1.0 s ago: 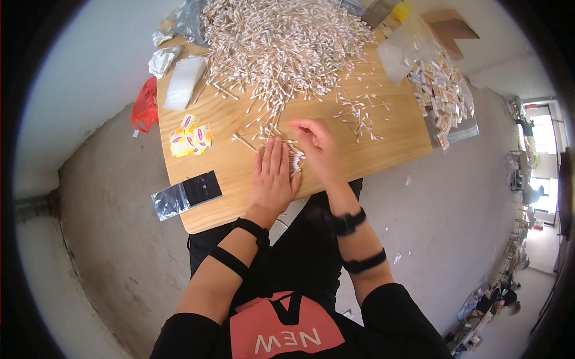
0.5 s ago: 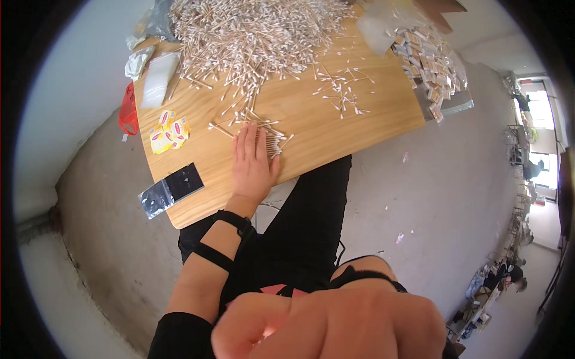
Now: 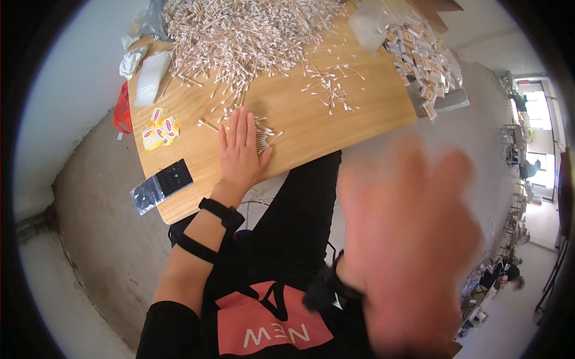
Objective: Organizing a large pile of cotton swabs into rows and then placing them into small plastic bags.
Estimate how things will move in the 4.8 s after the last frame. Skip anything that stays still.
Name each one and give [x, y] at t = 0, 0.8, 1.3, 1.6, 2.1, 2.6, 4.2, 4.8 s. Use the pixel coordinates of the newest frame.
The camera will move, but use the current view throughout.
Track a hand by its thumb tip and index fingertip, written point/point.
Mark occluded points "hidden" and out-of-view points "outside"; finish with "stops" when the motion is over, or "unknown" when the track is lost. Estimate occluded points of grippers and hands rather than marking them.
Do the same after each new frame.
row of cotton swabs: [255, 136] [250, 145] [253, 151] [253, 150] [253, 147] hidden [251, 147] [252, 141]
few wooden cotton swabs: [209, 125] [209, 125] [209, 125] [215, 111] [242, 100] hidden hidden hidden
left hand: [268, 150]/[251, 116] [266, 157]/[245, 128] [268, 161]/[251, 133] [266, 165]/[257, 139] [270, 161]/[253, 130] [266, 164]/[253, 138] [265, 169]/[248, 131] [268, 165]/[246, 122]
right hand: [329, 151]/[324, 110] [285, 130]/[286, 127] [232, 125]/[240, 109] [216, 125]/[221, 106] [250, 105]/[247, 99] [214, 134]/[221, 128] [271, 113]/[275, 113] [280, 117]/[271, 108]

